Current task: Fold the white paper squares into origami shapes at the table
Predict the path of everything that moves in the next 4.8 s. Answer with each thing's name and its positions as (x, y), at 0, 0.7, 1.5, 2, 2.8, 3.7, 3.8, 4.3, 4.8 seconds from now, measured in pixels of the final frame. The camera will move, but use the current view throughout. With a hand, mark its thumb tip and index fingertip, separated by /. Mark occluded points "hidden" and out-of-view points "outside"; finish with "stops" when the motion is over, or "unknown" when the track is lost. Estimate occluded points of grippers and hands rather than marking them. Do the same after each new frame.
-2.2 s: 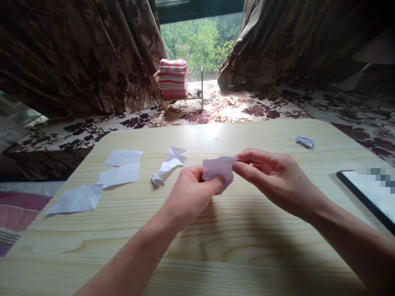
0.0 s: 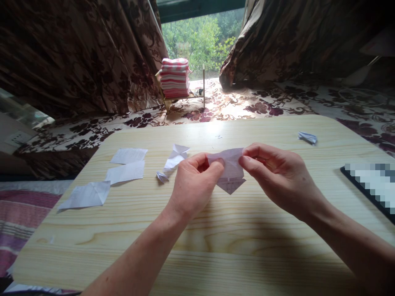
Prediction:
partly folded white paper square: (228, 169) (235, 174) (229, 171) (229, 173) (225, 168) (229, 171) (230, 171) (231, 171) (227, 168)
left hand: (223, 161)/(227, 166) (231, 167)/(234, 173) (227, 164)/(229, 164) (228, 165)/(228, 168) (224, 160)/(225, 163) (229, 163)/(233, 168) (229, 162)/(233, 166) (228, 163)/(234, 165) (225, 161)/(230, 166)
right hand: (237, 162)/(238, 168) (231, 171)/(229, 173) (230, 173)/(232, 171) (231, 174)/(234, 172) (230, 176)/(230, 177) (229, 174)/(234, 175) (229, 173)/(234, 174) (228, 171)/(234, 172) (230, 176)/(231, 177)

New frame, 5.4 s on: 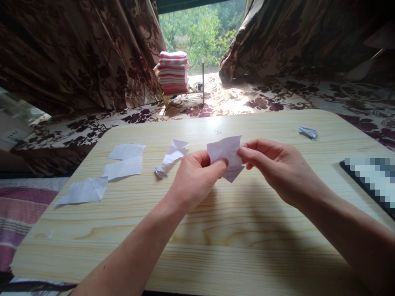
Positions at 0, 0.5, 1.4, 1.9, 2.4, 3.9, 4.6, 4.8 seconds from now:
partly folded white paper square: (225, 157) (227, 161) (230, 169) (229, 172) (228, 171) (221, 163) (223, 127) (215, 136)
left hand: (231, 161)/(237, 161) (228, 161)/(226, 171) (233, 161)/(230, 172) (236, 163)/(231, 173) (232, 164)/(230, 172) (223, 157)/(224, 146) (219, 61)/(220, 83) (211, 119)/(211, 117)
right hand: (232, 154)/(233, 158) (229, 161)/(234, 166) (237, 160)/(234, 160) (239, 156)/(231, 161) (239, 159)/(229, 165) (226, 172)/(235, 182) (234, 127)/(240, 149) (222, 135)/(231, 155)

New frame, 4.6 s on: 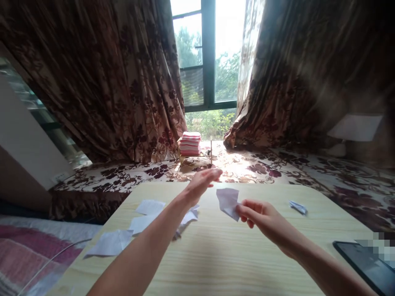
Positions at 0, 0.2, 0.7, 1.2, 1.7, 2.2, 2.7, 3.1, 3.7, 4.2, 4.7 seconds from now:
partly folded white paper square: (228, 202) (224, 208) (224, 206) (230, 206) (229, 206) (230, 206) (229, 205) (236, 197) (240, 208) stops
left hand: (224, 169)/(225, 173) (221, 197)/(221, 192) (221, 198)/(223, 204) (230, 198)/(228, 204) (229, 195)/(228, 204) (229, 195)/(230, 199) (221, 181)/(222, 186) (239, 201)/(241, 207) (239, 206)/(238, 211) (235, 205)/(234, 207) (233, 204)/(231, 209)
right hand: (235, 205)/(241, 220) (227, 209)/(235, 224) (228, 207)/(227, 215) (234, 205)/(238, 218) (233, 206)/(242, 222) (232, 206)/(241, 221) (234, 205)/(241, 220) (240, 201)/(243, 213) (242, 201)/(246, 212) (239, 203)/(237, 208) (238, 206)/(235, 208)

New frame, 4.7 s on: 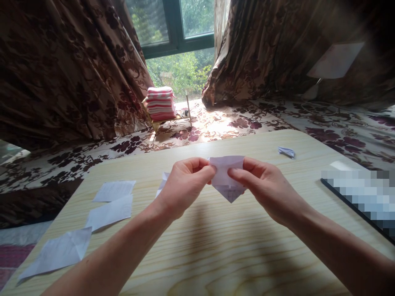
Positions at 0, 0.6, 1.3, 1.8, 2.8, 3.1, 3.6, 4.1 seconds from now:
partly folded white paper square: (228, 176) (228, 168) (228, 171) (229, 173) (232, 178) (234, 178) (233, 177) (242, 182)
left hand: (219, 168)/(217, 176) (220, 170)/(217, 173) (220, 168)/(217, 175) (224, 172)/(220, 175) (226, 176)/(223, 179) (227, 178)/(225, 179) (232, 184)/(228, 187) (234, 189)/(231, 196)
right hand: (226, 169)/(221, 173) (223, 177)/(226, 184) (223, 175)/(229, 187) (223, 174)/(230, 187) (224, 170)/(223, 177) (224, 172)/(225, 175) (227, 166)/(224, 169) (236, 158)/(235, 171)

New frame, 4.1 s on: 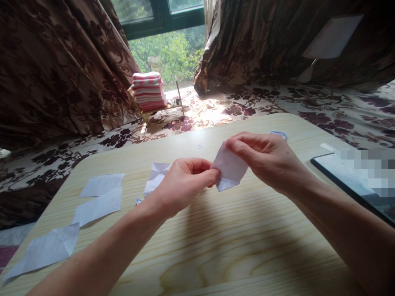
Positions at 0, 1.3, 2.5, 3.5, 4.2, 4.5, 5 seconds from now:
partly folded white paper square: (230, 166) (204, 150) (213, 165) (209, 165) (209, 164) (212, 164) (212, 165)
left hand: (222, 175)/(219, 182) (207, 146)/(213, 149) (215, 156)/(220, 155) (208, 155)/(216, 159) (209, 155)/(218, 163) (216, 161)/(221, 165) (217, 158)/(221, 168)
right hand: (223, 141)/(224, 156) (204, 165)/(213, 177) (214, 162)/(209, 159) (217, 162)/(211, 154) (218, 161)/(210, 155) (220, 160)/(212, 154) (220, 159)/(214, 157)

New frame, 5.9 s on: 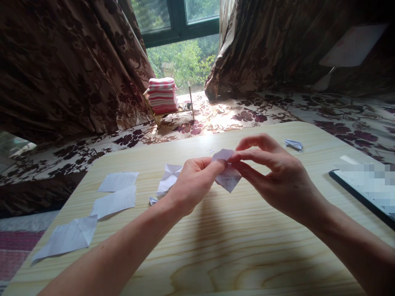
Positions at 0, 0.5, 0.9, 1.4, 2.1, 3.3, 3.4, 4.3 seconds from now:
left hand: (229, 160)/(240, 171) (225, 162)/(232, 175) (227, 161)/(229, 181) (226, 162)/(230, 178) (228, 160)/(242, 169) (240, 163)/(239, 168) (243, 166)/(242, 168) (234, 168)/(233, 162)
right hand: (237, 162)/(227, 163) (235, 162)/(233, 150) (235, 162)/(229, 157) (237, 161)/(233, 163) (236, 162)/(233, 165) (236, 169)/(230, 168) (237, 166)/(231, 168) (234, 161)/(234, 178)

